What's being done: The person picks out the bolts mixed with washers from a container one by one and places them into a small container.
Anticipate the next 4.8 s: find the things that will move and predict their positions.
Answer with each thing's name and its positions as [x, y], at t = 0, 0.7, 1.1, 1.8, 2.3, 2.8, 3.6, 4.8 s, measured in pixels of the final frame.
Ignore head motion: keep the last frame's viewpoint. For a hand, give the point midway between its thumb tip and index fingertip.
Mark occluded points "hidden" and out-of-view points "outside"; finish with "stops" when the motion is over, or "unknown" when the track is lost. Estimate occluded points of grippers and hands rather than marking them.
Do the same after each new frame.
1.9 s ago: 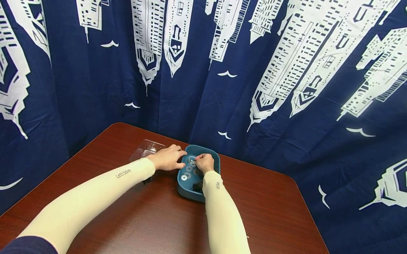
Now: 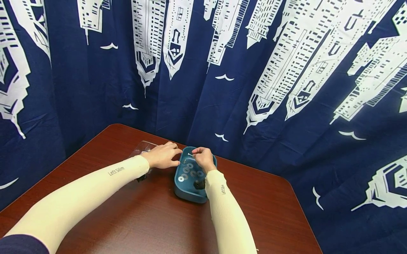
small silver bolt: [190, 155] [186, 148] [183, 146] [174, 144] [166, 145] [160, 146] [152, 147] [151, 149]
left hand: [185, 158] [176, 152] [169, 150] [156, 146] [149, 146] [144, 146] [142, 150] [140, 150]
right hand: [197, 155] [193, 149] [189, 147] [181, 145] [173, 145] [166, 145] [160, 149] [158, 151]

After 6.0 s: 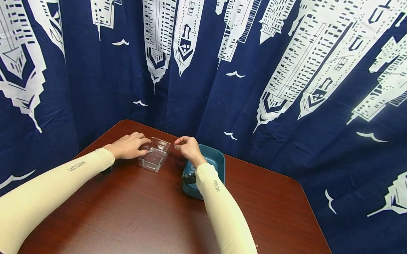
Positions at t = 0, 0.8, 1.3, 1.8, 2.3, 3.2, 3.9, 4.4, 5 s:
left hand: [154, 147] [167, 146] [177, 148] [186, 150] [193, 154] [195, 158] stops
right hand: [179, 146] [192, 147] [199, 149] [203, 151] [203, 152] [201, 154] [200, 158] stops

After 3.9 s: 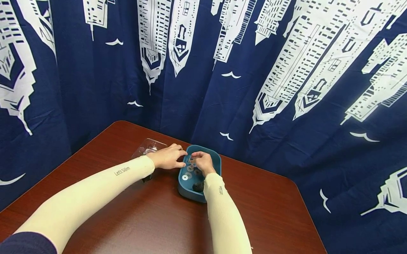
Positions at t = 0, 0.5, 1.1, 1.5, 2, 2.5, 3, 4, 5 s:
small silver bolt: hidden hidden [190, 159] [190, 159] [191, 159] [193, 160] [194, 158] [193, 154] [184, 147]
left hand: [191, 160] [191, 160] [191, 160] [190, 160] [190, 160] [191, 160] [190, 160] [184, 152] [168, 148]
right hand: [196, 159] [195, 159] [195, 159] [195, 159] [195, 160] [197, 160] [198, 158] [196, 154] [187, 149]

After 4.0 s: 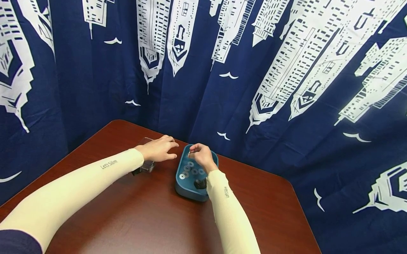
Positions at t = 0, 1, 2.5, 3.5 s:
small silver bolt: [190, 153] [182, 146] [163, 144] [160, 144]
left hand: [182, 151] [166, 147] [145, 145] [143, 147]
right hand: [194, 153] [184, 148] [165, 146] [162, 146]

